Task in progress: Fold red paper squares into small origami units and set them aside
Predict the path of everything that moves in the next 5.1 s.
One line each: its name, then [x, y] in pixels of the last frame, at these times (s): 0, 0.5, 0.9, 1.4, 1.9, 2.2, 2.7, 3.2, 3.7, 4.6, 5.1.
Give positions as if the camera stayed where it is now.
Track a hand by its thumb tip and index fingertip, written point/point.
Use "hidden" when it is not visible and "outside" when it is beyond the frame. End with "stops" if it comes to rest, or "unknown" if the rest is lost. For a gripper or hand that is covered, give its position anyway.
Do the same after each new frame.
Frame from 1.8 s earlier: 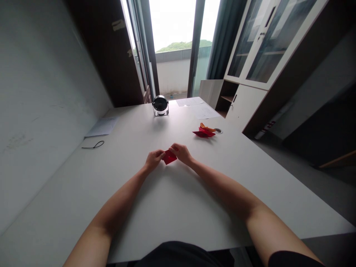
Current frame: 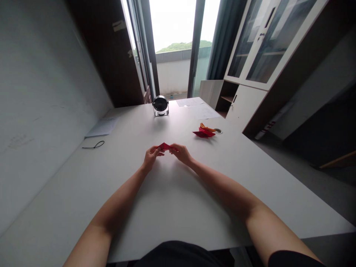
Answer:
small red origami paper boat: [164, 147] [165, 148] [165, 150] [164, 156] stops
left hand: [160, 148]/[162, 148] [163, 150]/[164, 151] [164, 151]/[162, 148] [165, 152]/[166, 154] [166, 153]/[166, 154] [165, 152]/[165, 152] [165, 152]/[166, 153] [163, 151]/[165, 154] [164, 151]/[164, 154] [166, 155]/[167, 155] [164, 153]/[165, 155]

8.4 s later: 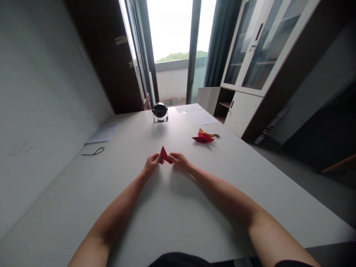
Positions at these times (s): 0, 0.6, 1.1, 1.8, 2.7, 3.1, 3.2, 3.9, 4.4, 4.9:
small red origami paper boat: [164, 155] [167, 158] [168, 159] [167, 161] [165, 159] [165, 158] [165, 158] [165, 160] [167, 162] [167, 164]
right hand: [168, 157]/[171, 163] [170, 157]/[169, 157] [169, 157]/[167, 159] [170, 158]/[167, 156] [168, 160]/[171, 163] [168, 160]/[171, 162] [168, 160]/[171, 162] [167, 160]/[169, 162] stops

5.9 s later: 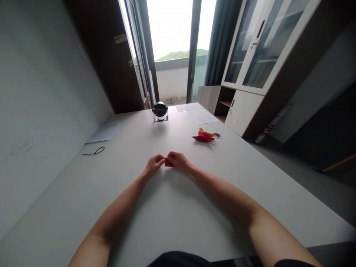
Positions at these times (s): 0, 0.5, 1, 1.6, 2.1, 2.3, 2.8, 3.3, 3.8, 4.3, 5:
small red origami paper boat: [169, 162] [170, 162] [170, 161] [166, 160] [164, 161] [164, 161] [162, 161] [160, 159] [161, 157] [163, 158] [166, 158]
left hand: [166, 160]/[165, 161] [166, 160]/[165, 162] [167, 160]/[165, 162] [162, 156]/[162, 157] [161, 155]/[161, 157] [161, 156]/[161, 157] [159, 154]/[159, 156] [154, 152]/[154, 153] [155, 151]/[154, 152] [158, 152]/[157, 153] [163, 156]/[162, 156]

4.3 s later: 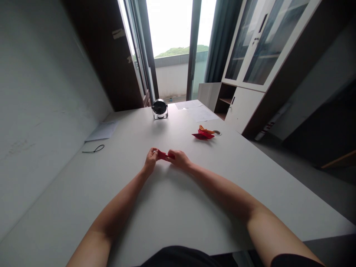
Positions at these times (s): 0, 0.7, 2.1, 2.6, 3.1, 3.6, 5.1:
small red origami paper boat: [162, 156] [165, 156] [164, 153] [165, 153] [164, 154] [164, 155] [191, 138]
right hand: [168, 159]/[169, 158] [168, 158]/[169, 159] [169, 158]/[172, 159] [169, 158]/[172, 159] [169, 160]/[172, 161] [170, 160]/[172, 160] [194, 141]/[195, 142]

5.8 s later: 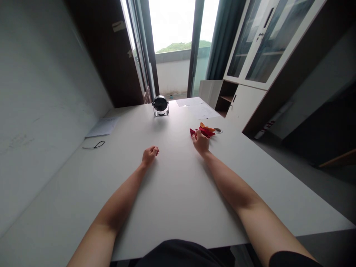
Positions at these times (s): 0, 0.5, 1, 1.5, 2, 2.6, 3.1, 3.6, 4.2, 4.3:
left hand: [157, 148]/[159, 153] [162, 152]/[161, 146] [165, 153]/[161, 144] [165, 154]/[161, 143] [165, 156]/[163, 147] [164, 157]/[163, 148] [165, 157]/[163, 148] [166, 157]/[164, 147] [163, 155]/[163, 148] [162, 155]/[162, 148]
right hand: [194, 136]/[195, 135] [173, 150]/[173, 143] [171, 153]/[171, 142] [171, 154]/[170, 143] unknown

